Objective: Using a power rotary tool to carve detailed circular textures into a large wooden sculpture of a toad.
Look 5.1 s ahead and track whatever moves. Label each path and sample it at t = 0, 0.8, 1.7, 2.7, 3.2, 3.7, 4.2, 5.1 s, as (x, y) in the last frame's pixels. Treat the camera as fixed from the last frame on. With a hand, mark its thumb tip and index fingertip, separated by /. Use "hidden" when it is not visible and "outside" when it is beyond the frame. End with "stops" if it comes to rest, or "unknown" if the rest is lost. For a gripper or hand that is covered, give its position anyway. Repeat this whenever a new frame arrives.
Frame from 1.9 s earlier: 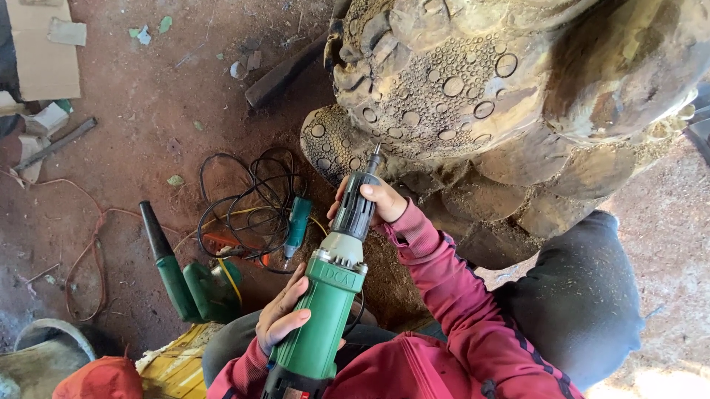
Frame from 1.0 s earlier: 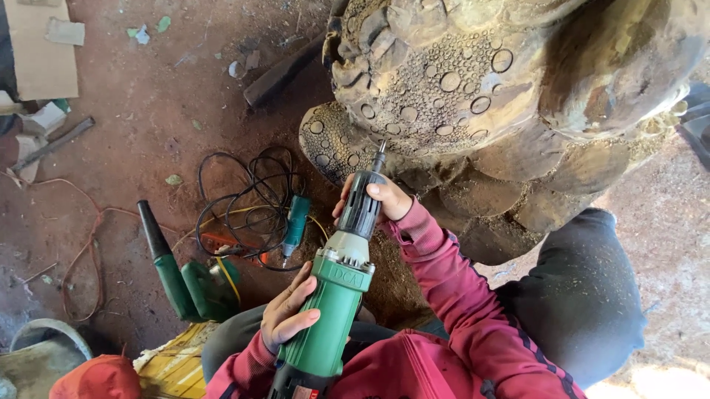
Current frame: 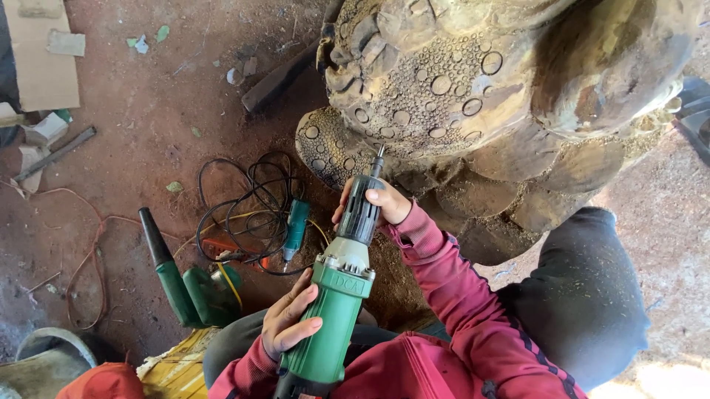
left hand: (323, 319)/(318, 317) (323, 314)/(322, 314) (327, 312)/(327, 316) (332, 313)/(332, 319) (334, 318)/(333, 322) (335, 313)/(336, 318) (317, 309)/(321, 287) (331, 360)/(358, 330)

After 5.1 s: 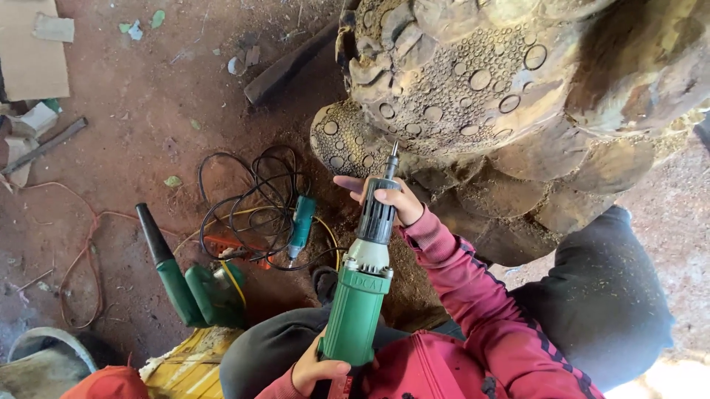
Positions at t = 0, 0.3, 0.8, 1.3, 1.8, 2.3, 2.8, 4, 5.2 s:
left hand: (347, 367)/(371, 334) (347, 366)/(372, 331) (348, 363)/(372, 341) (349, 365)/(371, 337) (350, 362)/(370, 333) (351, 363)/(372, 332) (350, 359)/(359, 325) (353, 357)/(374, 332) (356, 356)/(378, 324)

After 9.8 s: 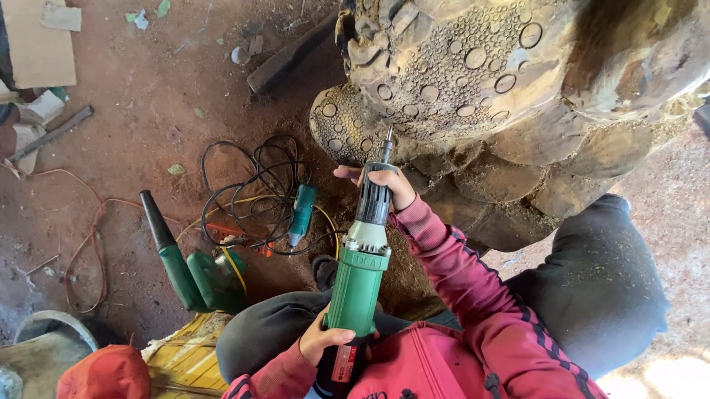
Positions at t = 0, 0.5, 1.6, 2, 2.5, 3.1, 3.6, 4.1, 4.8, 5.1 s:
large green rotary die grinder: (364, 260) (365, 259) (366, 259) (365, 260) (366, 258) (366, 257) (367, 258) (368, 256) (351, 254) (348, 249)
left hand: (352, 335)/(374, 307) (354, 332)/(375, 305) (355, 332)/(375, 303) (355, 334)/(376, 310) (356, 332)/(372, 305) (358, 331)/(375, 308) (358, 331)/(373, 305) (361, 330)/(374, 304) (337, 320)/(351, 295) (334, 315)/(347, 287)

